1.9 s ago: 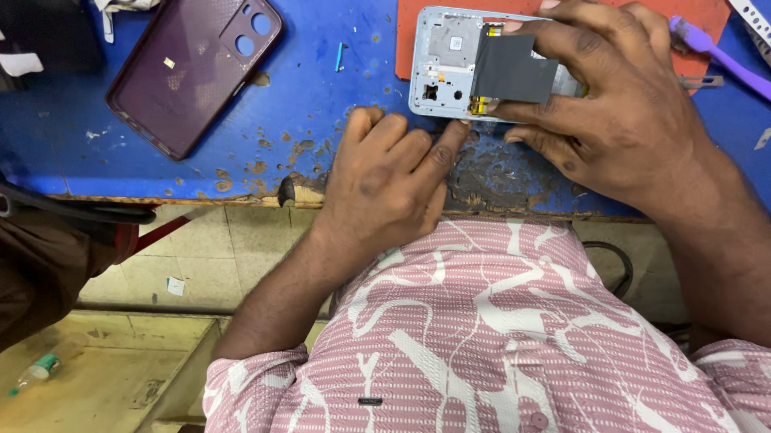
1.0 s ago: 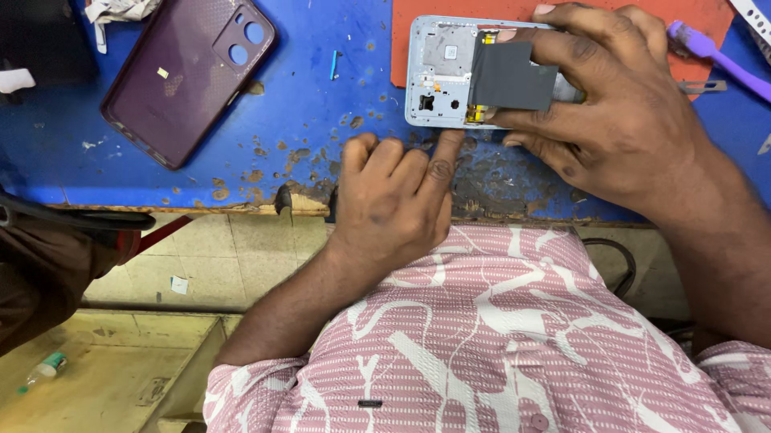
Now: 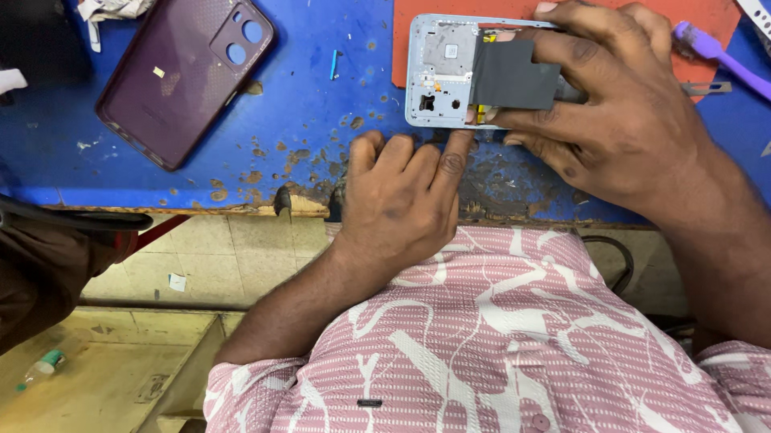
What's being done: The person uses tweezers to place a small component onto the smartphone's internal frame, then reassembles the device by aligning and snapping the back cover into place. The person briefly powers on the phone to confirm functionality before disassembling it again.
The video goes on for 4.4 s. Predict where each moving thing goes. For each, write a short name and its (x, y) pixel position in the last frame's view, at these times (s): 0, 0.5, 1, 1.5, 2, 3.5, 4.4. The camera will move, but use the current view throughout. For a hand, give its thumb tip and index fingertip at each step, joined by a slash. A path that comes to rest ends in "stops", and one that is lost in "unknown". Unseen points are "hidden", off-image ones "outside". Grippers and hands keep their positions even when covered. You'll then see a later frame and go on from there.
left hand: (447, 174)/(465, 119) (434, 184)/(454, 122) (440, 185)/(466, 126) (446, 186)/(472, 121) (443, 182)/(469, 114) (519, 131)/outside (533, 129)/outside
right hand: (519, 149)/(507, 124) (521, 148)/(510, 122) (518, 150)/(515, 126) (517, 150)/(512, 125) (519, 149)/(510, 120) (529, 158)/(540, 72) (524, 183)/(519, 95)

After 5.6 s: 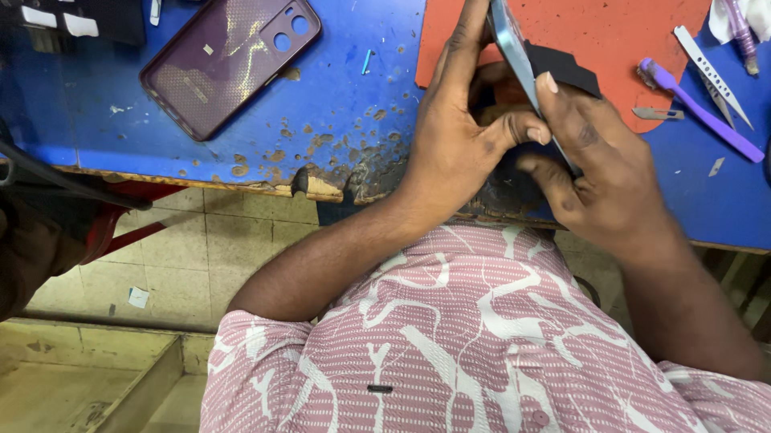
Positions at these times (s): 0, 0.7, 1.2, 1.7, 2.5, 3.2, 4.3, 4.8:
light blue smartphone: (531, 82) (536, 121) (544, 125) (539, 121) (533, 119) (536, 119) (538, 119) (550, 132)
left hand: (544, 122)/outside (524, 106)/(523, 78) (521, 113)/(514, 86) (526, 121)/(520, 95) (525, 117)/(513, 92) (526, 118)/(516, 91) (526, 120)/(517, 94) (523, 138)/(535, 110)
right hand: (527, 159)/(545, 87) (550, 166)/(561, 101) (563, 151)/(586, 123) (551, 144)/(588, 112) (548, 142)/(589, 114) (549, 142)/(588, 119) (553, 145)/(596, 112) (564, 152)/(620, 110)

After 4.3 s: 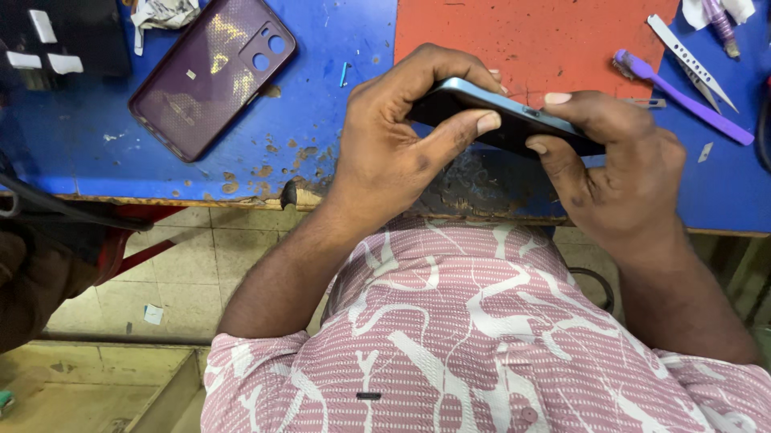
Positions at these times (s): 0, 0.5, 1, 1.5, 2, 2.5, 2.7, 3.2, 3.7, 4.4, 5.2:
light blue smartphone: (508, 119) (521, 131) (516, 121) (527, 133) (539, 141) (522, 137) (520, 136) (522, 134) (518, 124) stops
left hand: (494, 122)/(482, 96) (493, 139)/(501, 112) (479, 121)/(477, 95) (488, 139)/(493, 112) (496, 149)/(506, 123) (500, 147)/(507, 122) (499, 144)/(506, 120) (499, 138)/(507, 104) (491, 132)/(493, 99) (494, 129)/(499, 93) (500, 131)/(504, 91)
right hand: (528, 142)/(565, 108) (539, 149)/(589, 105) (585, 137)/(615, 113) (552, 136)/(577, 118) (527, 150)/(561, 120) (525, 129)/(539, 125) (525, 141)/(551, 129) (520, 144)/(548, 116) (531, 142)/(574, 102) (530, 138)/(560, 113) (531, 142)/(563, 116)

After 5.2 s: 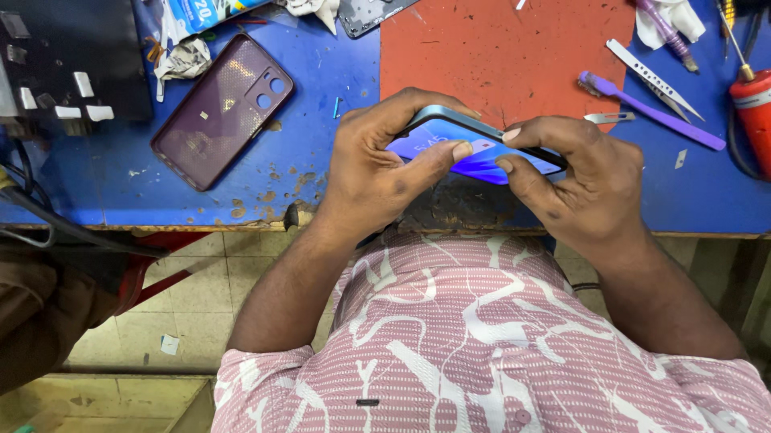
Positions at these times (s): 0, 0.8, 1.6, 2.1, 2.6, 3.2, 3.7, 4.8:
light blue smartphone: (478, 147) (479, 143) (483, 139) (493, 113) (579, 83) (599, 77) (596, 90) (513, 134)
left hand: (465, 151)/(464, 116) (468, 147)/(466, 112) (470, 139)/(468, 101) (461, 105)/(471, 68) (516, 141)/(498, 95) (497, 154)/(486, 119) (505, 144)/(497, 114) (472, 134)/(495, 110)
right hand: (498, 159)/(522, 134) (505, 158)/(535, 123) (510, 151)/(544, 115) (528, 135)/(557, 102) (536, 133)/(577, 85) (571, 119)/(596, 77) (557, 123)/(586, 86) (522, 126)/(545, 109)

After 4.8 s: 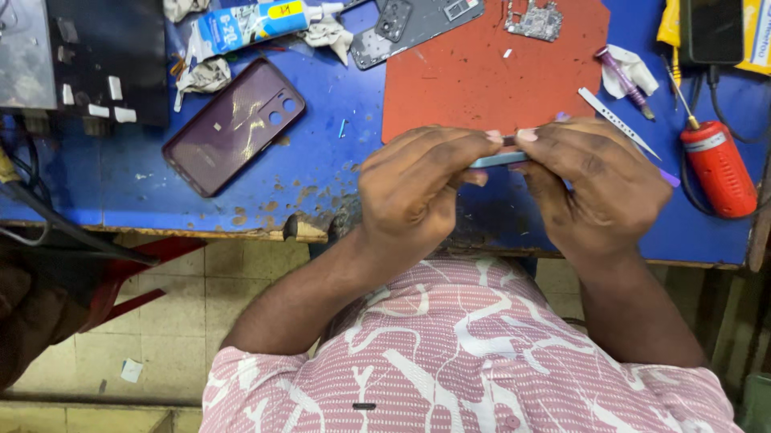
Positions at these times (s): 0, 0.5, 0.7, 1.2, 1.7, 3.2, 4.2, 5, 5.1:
light blue smartphone: (506, 159) (511, 152) (497, 150) (474, 144) (486, 132) (594, 67) outside (643, 9) (648, 8)
left hand: (472, 157)/(494, 136) (460, 151)/(489, 132) (472, 152)/(504, 135) (391, 140)/(400, 49) (503, 142)/(484, 88) (524, 166)/(542, 122) (569, 151)/(621, 99) (561, 161)/(602, 127) (559, 161)/(600, 127)
right hand: (513, 154)/(533, 140) (532, 162)/(548, 130) (522, 158)/(544, 141) (549, 193)/(569, 171) (505, 170)/(497, 121) (685, 61)/(571, 38) (764, 1)/outside outside outside

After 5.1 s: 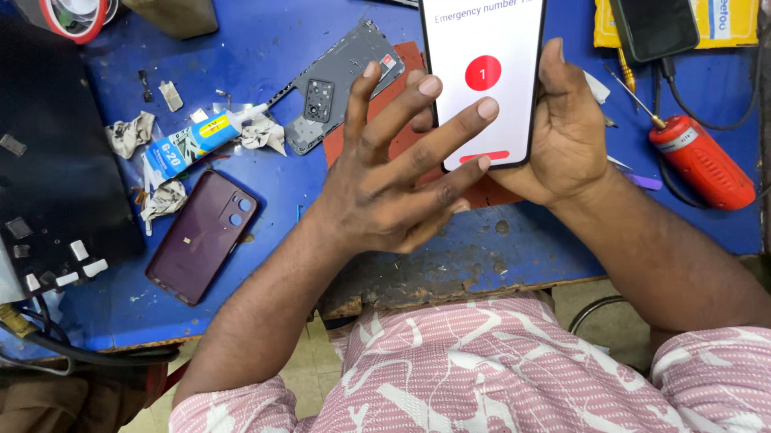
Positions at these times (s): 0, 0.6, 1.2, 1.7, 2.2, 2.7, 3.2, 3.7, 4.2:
light blue smartphone: (483, 67) (487, 70) (458, 92) (455, 103) (454, 103) (456, 103) (426, 132) (435, 116) (433, 121)
left hand: (463, 202)/(481, 168) (457, 193)/(463, 170) (388, 112)/(365, 36) (378, 121)/(374, 44) (374, 125)/(376, 48) (379, 130)/(377, 54) (420, 136)/(395, 74) (413, 125)/(393, 101) (414, 127)/(408, 108)
right hand: (568, 39)/(462, 52) (571, 44)/(452, 49) (543, 64)/(439, 81) (521, 75)/(427, 96) (525, 80)/(430, 96) (519, 86)/(431, 97) (445, 168)/(427, 143) (460, 122)/(465, 110) (452, 123)/(459, 112)

